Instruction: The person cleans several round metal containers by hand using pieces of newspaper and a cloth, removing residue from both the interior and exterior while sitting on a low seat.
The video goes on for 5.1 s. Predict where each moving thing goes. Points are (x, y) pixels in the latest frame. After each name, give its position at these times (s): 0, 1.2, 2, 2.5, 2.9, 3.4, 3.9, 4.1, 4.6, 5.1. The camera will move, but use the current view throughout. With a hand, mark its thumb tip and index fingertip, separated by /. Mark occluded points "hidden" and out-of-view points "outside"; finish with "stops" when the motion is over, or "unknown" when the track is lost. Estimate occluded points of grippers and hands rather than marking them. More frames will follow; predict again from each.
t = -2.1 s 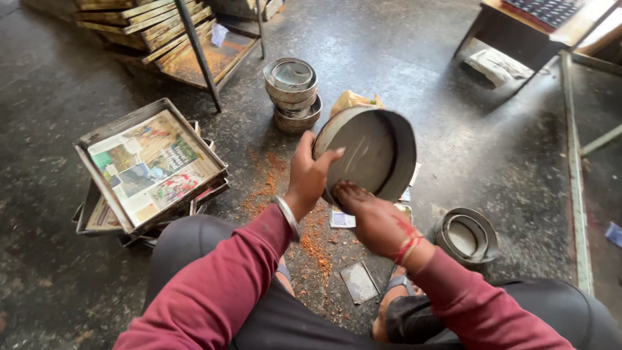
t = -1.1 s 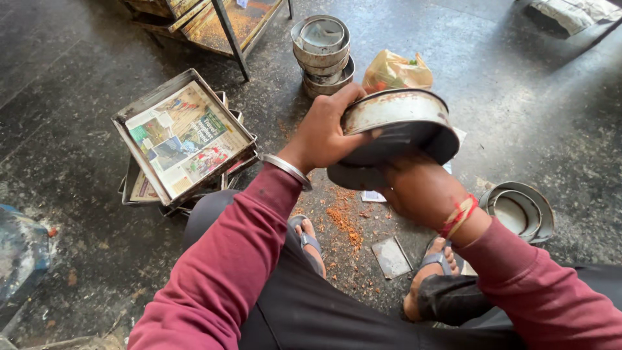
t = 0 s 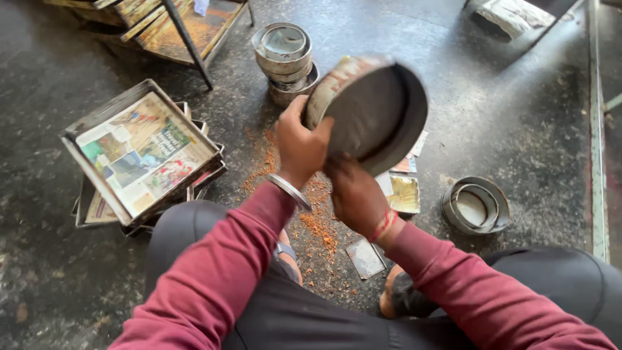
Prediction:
large round metal pan: (367, 115) (350, 143) (355, 110) (357, 123) (303, 164) (298, 159) (311, 156) (302, 158) (313, 151) (314, 161)
left hand: (337, 119)/(320, 98) (339, 116)/(324, 95) (326, 113)/(316, 103) (324, 124)/(307, 84) (305, 136)/(295, 91) (297, 141)/(284, 84) (308, 150)/(299, 89) (303, 151)/(293, 89) (308, 147)/(297, 86) (308, 154)/(303, 92)
right hand: (343, 185)/(330, 167) (343, 196)/(327, 178) (329, 186)/(317, 165) (330, 193)/(322, 177) (395, 171)/(403, 170) (466, 214)/(472, 213) (421, 183)/(412, 174) (422, 185)/(411, 174) (428, 168)/(424, 168) (425, 191)/(425, 193)

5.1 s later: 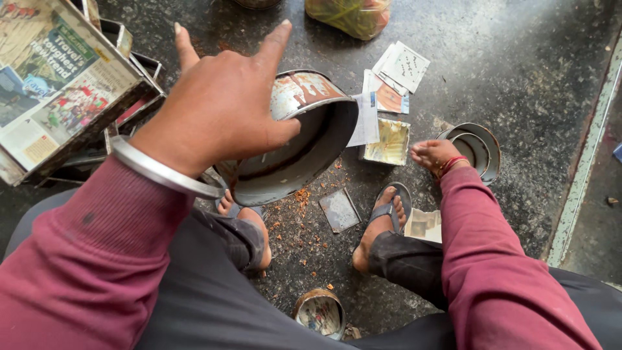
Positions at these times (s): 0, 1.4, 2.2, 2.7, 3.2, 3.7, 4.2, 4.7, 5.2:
large round metal pan: (292, 136) (267, 115) (199, 171) (230, 167) (404, 284) outside outside (457, 303) (319, 160)
newspaper piece: (364, 120) (351, 130) (425, 20) (466, 181) (510, 189) (460, 181) (466, 212) (395, 227) (324, 148)
left hand: (283, 125)/(275, 17) (274, 118)/(251, 15) (211, 61)/(182, 58) (223, 53)/(185, 43) (329, 76)/(320, 72) (345, 72)/(329, 75) (365, 88)/(334, 78) (354, 90)/(323, 84) (298, 35)/(248, 16)
right hand: (415, 146)/(414, 148) (379, 135)/(398, 131) (412, 152)/(415, 153) (511, 116)/(514, 107) (421, 194)/(413, 192) (400, 209)/(389, 201) (369, 238)/(344, 201) (364, 188)/(398, 99) (385, 143)/(374, 138)

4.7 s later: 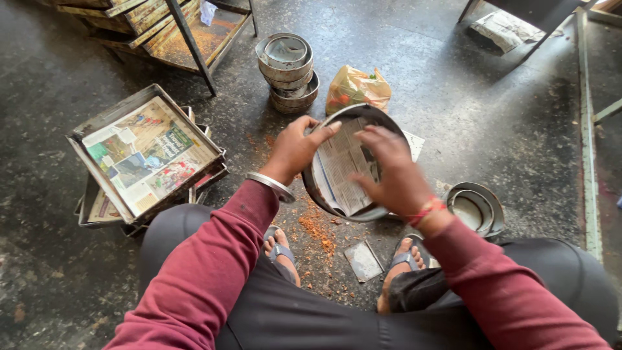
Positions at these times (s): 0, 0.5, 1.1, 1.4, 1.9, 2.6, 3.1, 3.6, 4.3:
large round metal pan: (355, 161) (317, 162) (267, 32) (274, 48) stops
small round metal pan: (470, 211) (470, 211) (470, 211) (470, 211) (470, 211) (458, 167) (336, 104) (294, 153) (307, 141)
newspaper piece: (347, 165) (323, 165) (274, 31) (275, 45) stops
flat metal scraper: (363, 261) (363, 261) (363, 261) (363, 261) (363, 261) (363, 261) (363, 261) (348, 252) (360, 172)
left hand: (336, 126)/(323, 129) (307, 105)/(281, 101) (320, 166)/(313, 158) (324, 162)/(312, 155) (336, 177)/(322, 159) (344, 166)/(331, 149) (309, 92)/(300, 91) (295, 134)/(279, 127) (303, 116)/(287, 124)
right hand: (349, 181)/(362, 130) (372, 173)/(366, 172) (306, 44)/(308, 59) (320, 120)/(323, 125) (449, 222)/(452, 220) (462, 166)/(461, 163) (353, 143)/(356, 132) (345, 253)/(362, 233) (356, 163)/(357, 162)

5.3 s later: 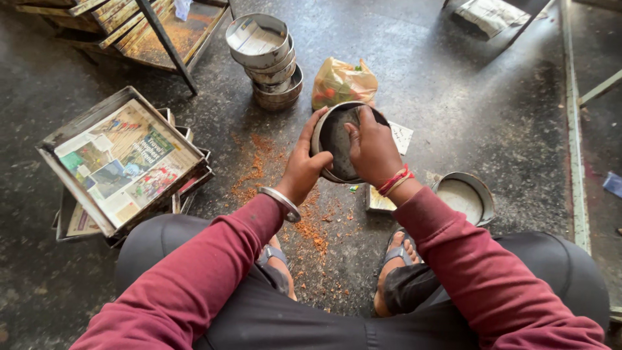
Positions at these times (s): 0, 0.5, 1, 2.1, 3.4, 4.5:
small round metal pan: (350, 142) (350, 146) (359, 148) (339, 160) (345, 154) (342, 122)
flat metal scraper: (342, 136) (348, 139) (344, 146) hidden hidden (365, 178)
left hand: (329, 159)/(326, 108) (323, 154)/(333, 107) (326, 157)/(340, 108) (292, 102)/(342, 107) (281, 106)/(319, 99) (344, 150)/(308, 79)
right hand: (350, 125)/(357, 113) (346, 147)/(355, 117) (343, 140)/(357, 116) (323, 156)/(335, 138) (328, 149)/(337, 133) (361, 150)/(368, 139)

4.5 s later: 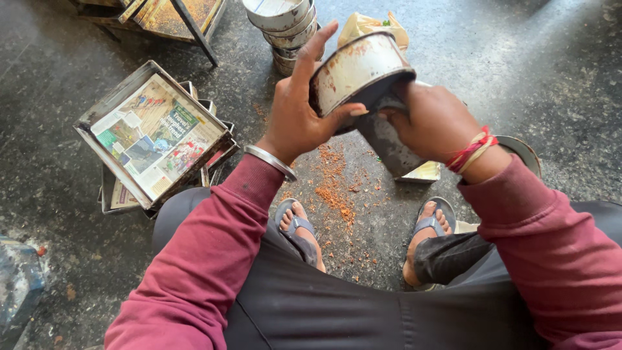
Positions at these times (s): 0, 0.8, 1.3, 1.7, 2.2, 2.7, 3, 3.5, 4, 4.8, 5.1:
small round metal pan: (362, 80) (354, 87) (333, 127) (341, 66) (330, 70) (319, 82) (332, 75) (329, 74) (322, 90) (369, 137) (365, 141)
flat metal scraper: (391, 141) (365, 149) (387, 141) (455, 43) (416, 69) (371, 227) (371, 236) stops
left hand: (365, 114)/(321, 32) (364, 114)/(319, 33) (356, 103)/(337, 79) (318, 79)/(334, 40) (308, 74)/(327, 50) (280, 72)/(277, 61) (295, 72)/(289, 49) (299, 77)/(285, 33) (292, 80)/(266, 27) (349, 106)/(310, 82) (347, 108)/(307, 83)
right hand: (383, 113)/(390, 100) (356, 120)/(351, 109) (380, 127)/(388, 107) (461, 12)/outside (435, 38)/(436, 41) (370, 209)/(374, 203) (402, 157)/(402, 158) (411, 137)/(409, 145) (417, 106)/(413, 113) (372, 161)/(344, 133) (379, 150)/(365, 140)

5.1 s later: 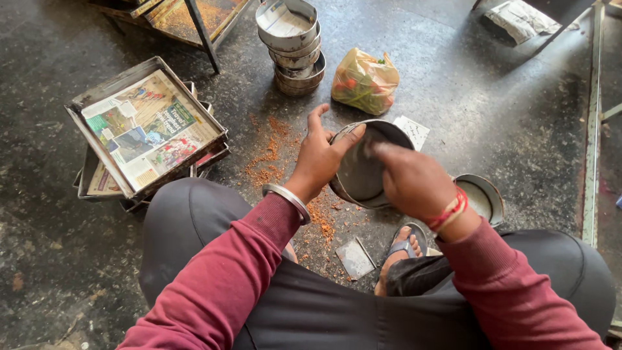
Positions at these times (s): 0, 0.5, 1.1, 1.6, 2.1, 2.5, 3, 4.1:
small round metal pan: (371, 163) (372, 165) (364, 155) (375, 154) (383, 151) (362, 163) (387, 172) (377, 150)
left hand: (361, 132)/(327, 105) (362, 132)/(322, 94) (358, 130)/(310, 86) (360, 126)/(313, 74) (369, 140)/(324, 74) (358, 146)/(323, 64) (372, 149)/(353, 92) (346, 141)/(358, 121)
right hand: (383, 173)/(371, 162) (383, 179)/(364, 159) (376, 186)/(357, 168) (380, 181)/(362, 158) (360, 191)/(349, 168) (342, 225)/(354, 208) (350, 193)/(352, 160) (338, 209)/(344, 194)

